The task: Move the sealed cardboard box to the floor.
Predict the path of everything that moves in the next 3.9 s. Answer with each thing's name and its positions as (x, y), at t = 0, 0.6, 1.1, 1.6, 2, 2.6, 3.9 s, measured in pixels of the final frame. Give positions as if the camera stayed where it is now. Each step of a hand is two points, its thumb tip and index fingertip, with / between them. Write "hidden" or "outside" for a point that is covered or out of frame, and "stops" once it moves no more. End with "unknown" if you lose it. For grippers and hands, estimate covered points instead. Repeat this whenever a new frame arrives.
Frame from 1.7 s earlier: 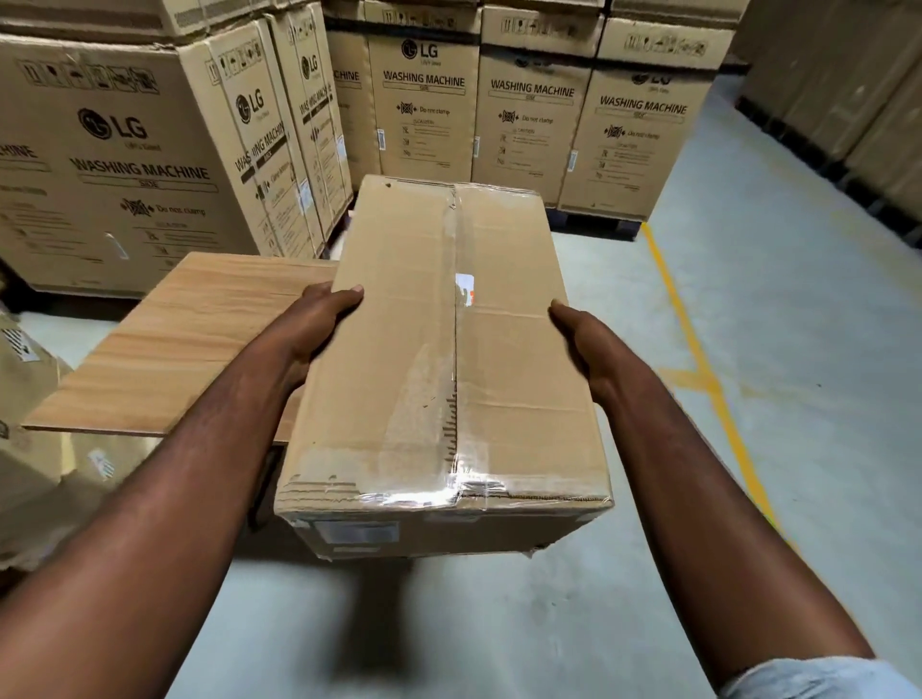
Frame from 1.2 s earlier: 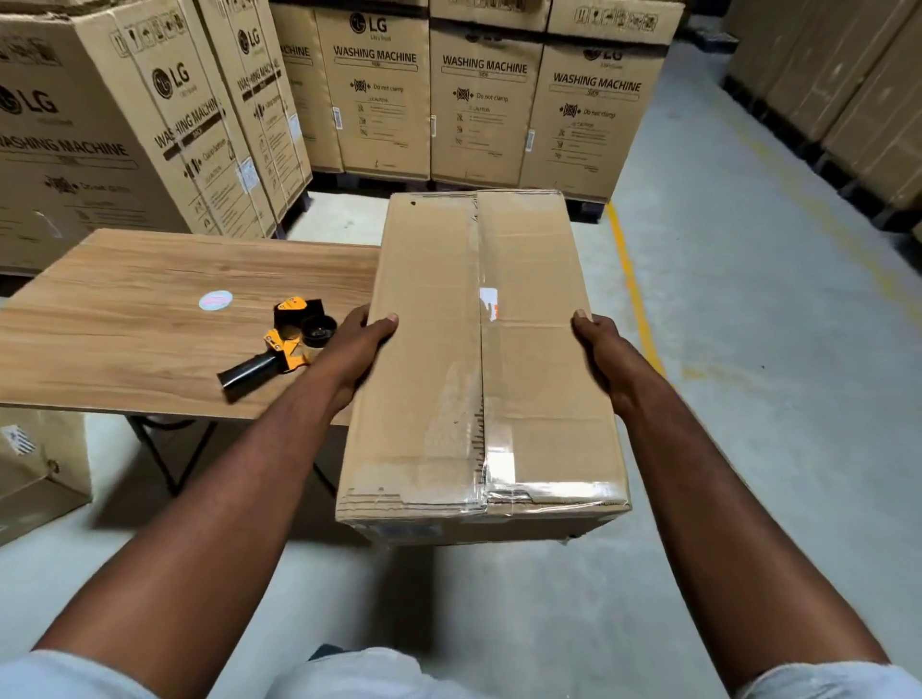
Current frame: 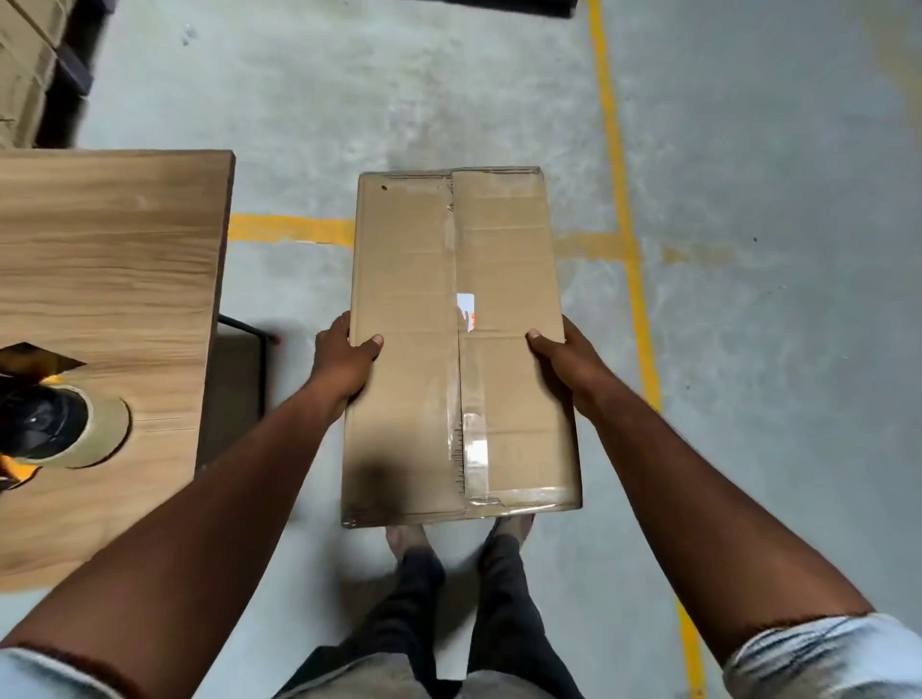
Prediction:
taped cardboard box with white sticker: (460, 343) (473, 341) (466, 371) (464, 377) (460, 379) stops
left hand: (376, 336)/(370, 319) (427, 355)/(412, 334) (426, 385)/(421, 369) (425, 389)/(422, 374) (431, 388)/(420, 383) (432, 396)/(426, 379) outside/(299, 691)
right hand: (530, 334)/(534, 320) (526, 345)/(528, 338) (507, 374)/(510, 369) (502, 384)/(505, 380) (493, 388)/(500, 383) (488, 384)/(498, 379) outside

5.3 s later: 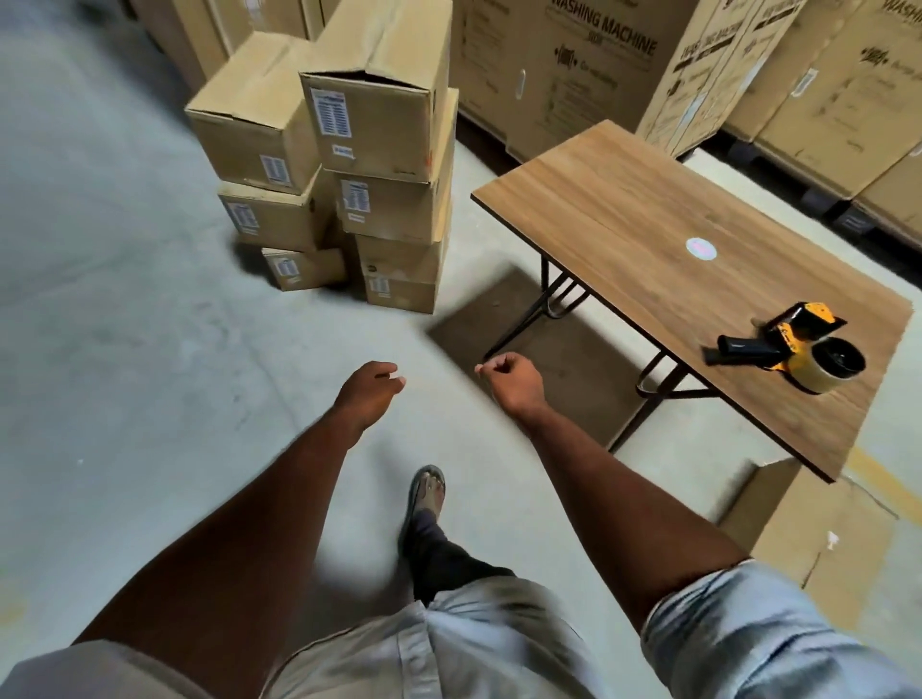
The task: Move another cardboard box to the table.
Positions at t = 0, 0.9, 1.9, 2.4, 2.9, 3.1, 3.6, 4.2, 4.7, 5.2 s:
cardboard box with torn seam: (382, 79) (382, 79) (389, 71) (389, 78) (394, 73) (406, 70) (445, 80) (547, 144) (681, 206) (700, 209)
left hand: (402, 381)/(397, 370) (319, 179)/(316, 178) (335, 32)/(323, 41) (349, 20)/(344, 38) (351, 22)/(354, 33) (362, 16)/(367, 26) (402, 13)/(407, 15) (514, 64)/(521, 69) (676, 128)/(673, 135) (694, 183)/(684, 165)
right hand: (479, 369)/(486, 378) (397, 171)/(404, 189) (424, 39)/(443, 61) (425, 34)/(428, 46) (431, 25)/(433, 41) (446, 23)/(445, 37) (496, 36)/(494, 47) (620, 96)/(622, 112) (782, 174)/(770, 192) (778, 195)/(808, 186)

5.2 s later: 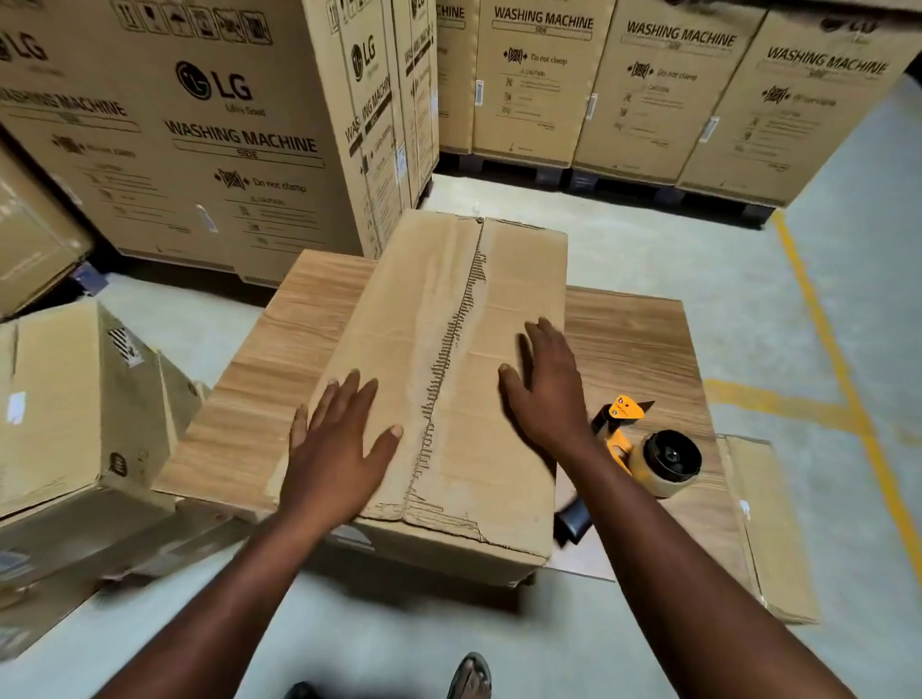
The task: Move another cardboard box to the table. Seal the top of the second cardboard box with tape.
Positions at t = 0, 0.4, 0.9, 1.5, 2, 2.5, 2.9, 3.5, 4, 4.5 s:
cardboard box with torn seam: (439, 386) (411, 363) (358, 318) (351, 318) (398, 317) (415, 312) (480, 373) stops
orange and black tape dispenser: (634, 454) (634, 454) (634, 454) (634, 454) (634, 454) (634, 454) (631, 473) (677, 463) (794, 263) (554, 159)
left hand: (397, 429)/(376, 383) (339, 414)/(343, 385) (270, 319)/(263, 292) (276, 372)/(273, 335) (301, 284)/(312, 273) (337, 269)/(348, 257) (339, 268)/(349, 257) (344, 270)/(352, 261) (390, 297)/(398, 287) (461, 231)/(494, 237)
right hand: (506, 365)/(531, 326) (468, 361)/(497, 331) (394, 309)/(442, 283) (496, 243)/(543, 243) (544, 324)/(610, 327) (566, 344)/(635, 349) (643, 437)/(644, 456) (633, 474)/(639, 483) (730, 290)/(733, 298) (530, 225)/(538, 236)

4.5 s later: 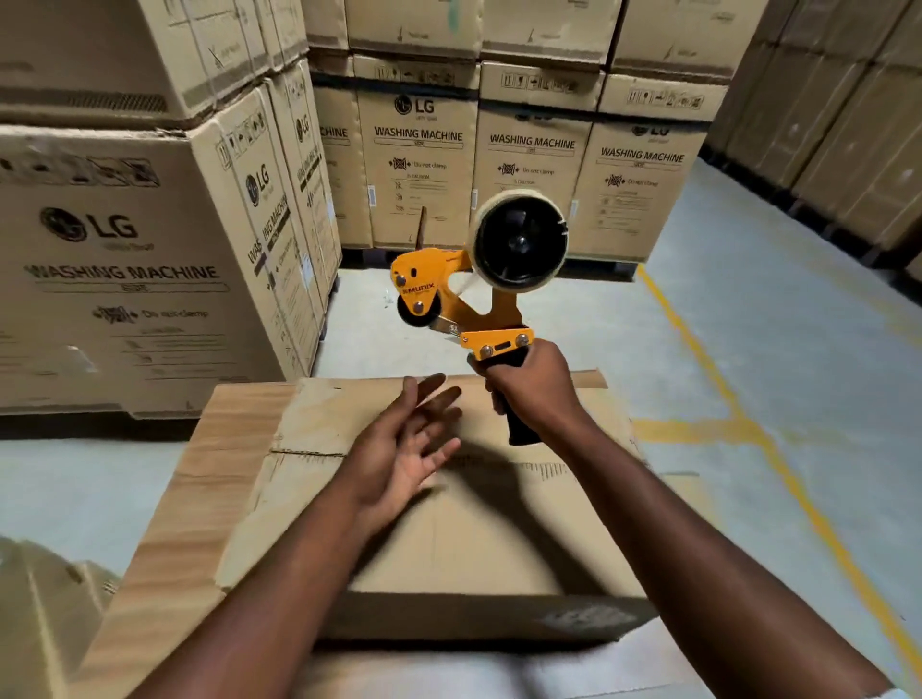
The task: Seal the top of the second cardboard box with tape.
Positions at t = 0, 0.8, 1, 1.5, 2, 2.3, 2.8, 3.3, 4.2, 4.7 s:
orange and black tape dispenser: (483, 295) (419, 349) (373, 419) (339, 411) (342, 429) (337, 429) (344, 434) (437, 432) (530, 442) (616, 446)
left hand: (415, 386)/(445, 380) (315, 446)/(343, 419) (315, 471)/(319, 469) (236, 449)/(233, 423) (271, 462)/(278, 459) (279, 486)/(284, 493) (273, 477)/(278, 431) (362, 480)/(354, 433) (460, 492)/(439, 448) (483, 501)/(464, 451)
right hand: (479, 365)/(489, 377) (416, 425)/(430, 432) (407, 452)/(425, 449) (387, 437)/(394, 426) (375, 451)/(386, 434) (368, 456)/(381, 450) (383, 461)/(412, 455) (478, 462)/(500, 461) (582, 468)/(608, 468) (656, 470)/(688, 475)

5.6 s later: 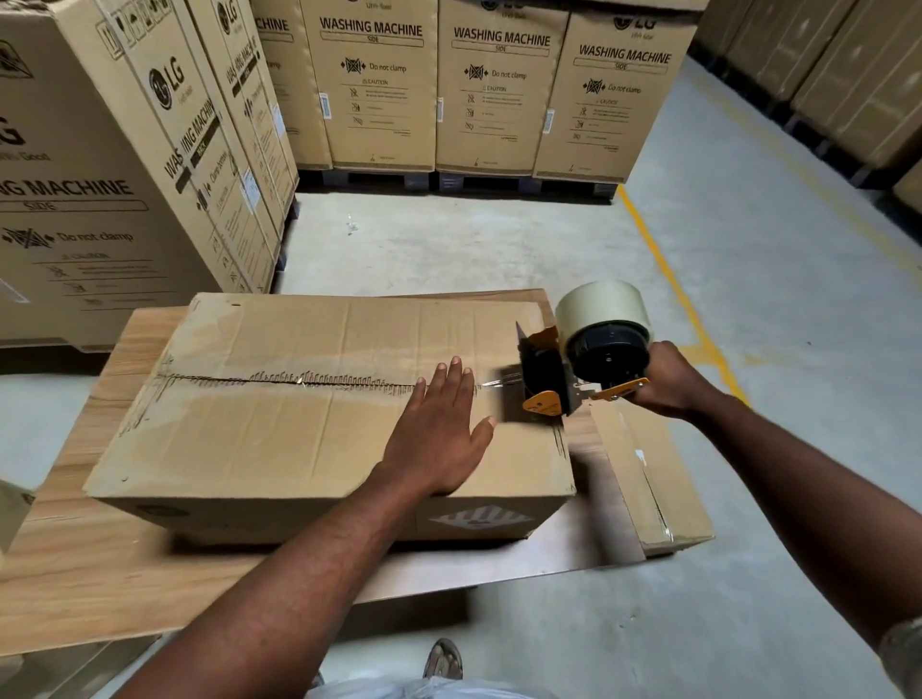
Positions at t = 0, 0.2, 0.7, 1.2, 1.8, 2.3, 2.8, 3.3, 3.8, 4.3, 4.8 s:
orange and black tape dispenser: (588, 360) (607, 358) (611, 359) (605, 370) (609, 464) (595, 476) stops
left hand: (489, 415)/(467, 366) (492, 412)/(469, 364) (551, 418)/(537, 369) (548, 416)/(533, 366) (549, 417)/(533, 367) (547, 416)/(531, 366) (546, 417)/(532, 365) (483, 412)/(477, 359) (353, 400)/(353, 353) (194, 374)/(157, 337) (182, 356)/(205, 366)
right hand: (615, 383)/(627, 392) (630, 384)/(633, 390) (640, 390)/(648, 396) (641, 395)/(654, 400) (576, 500)/(597, 516) (567, 477)/(584, 512) (539, 381)/(528, 397) (489, 379)/(520, 350) (326, 399)/(367, 365) (346, 374)/(417, 358) (89, 443)/(167, 371)

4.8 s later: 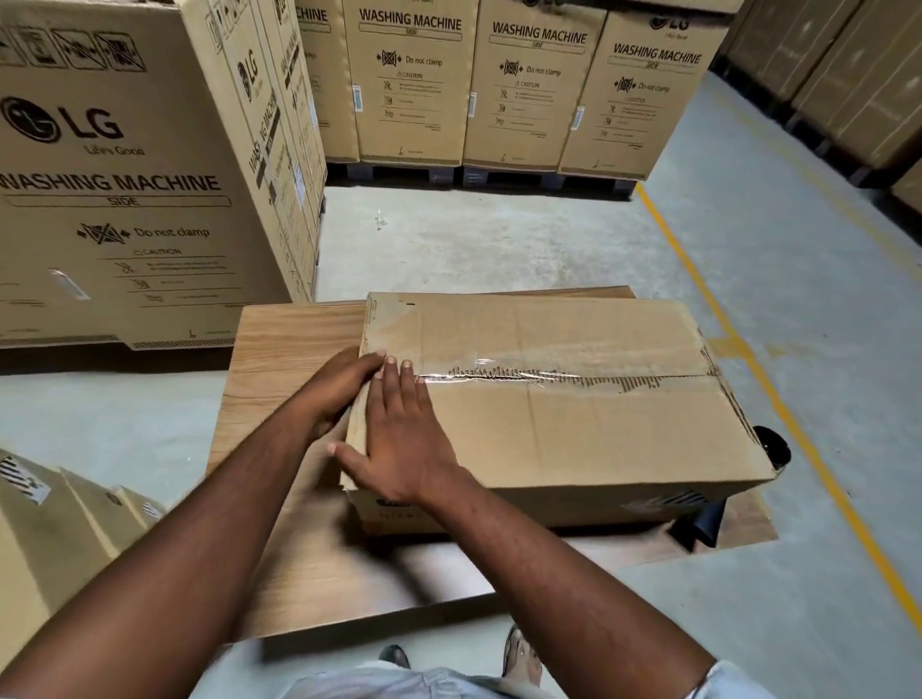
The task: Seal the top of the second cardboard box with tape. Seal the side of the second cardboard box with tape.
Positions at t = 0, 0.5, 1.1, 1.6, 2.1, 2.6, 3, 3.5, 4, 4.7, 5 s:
cardboard box with torn seam: (555, 404) (525, 386) (432, 344) (496, 344) (525, 348) (516, 359) stops
orange and black tape dispenser: (742, 476) (742, 476) (742, 476) (742, 476) (742, 476) (732, 456) (731, 456) (728, 382) (651, 325) (560, 384) (522, 427)
left hand: (387, 355)/(400, 364) (368, 308)/(353, 297) (295, 366)/(264, 367) (437, 436)/(398, 435) (570, 479)/(542, 418) (576, 472)/(539, 419) (577, 477)/(546, 418) (608, 423)/(607, 412) (553, 327)/(597, 351) (509, 491)/(496, 479) (443, 487)/(409, 457)
right hand: (333, 439)/(380, 369) (312, 469)/(336, 385) (363, 476)/(358, 412) (512, 468)/(527, 399) (599, 468)/(583, 428) (694, 480)/(698, 490) (685, 467)/(696, 483) (696, 374)/(718, 380) (636, 419)/(652, 427) (597, 450)/(605, 446) (580, 465)/(589, 456)

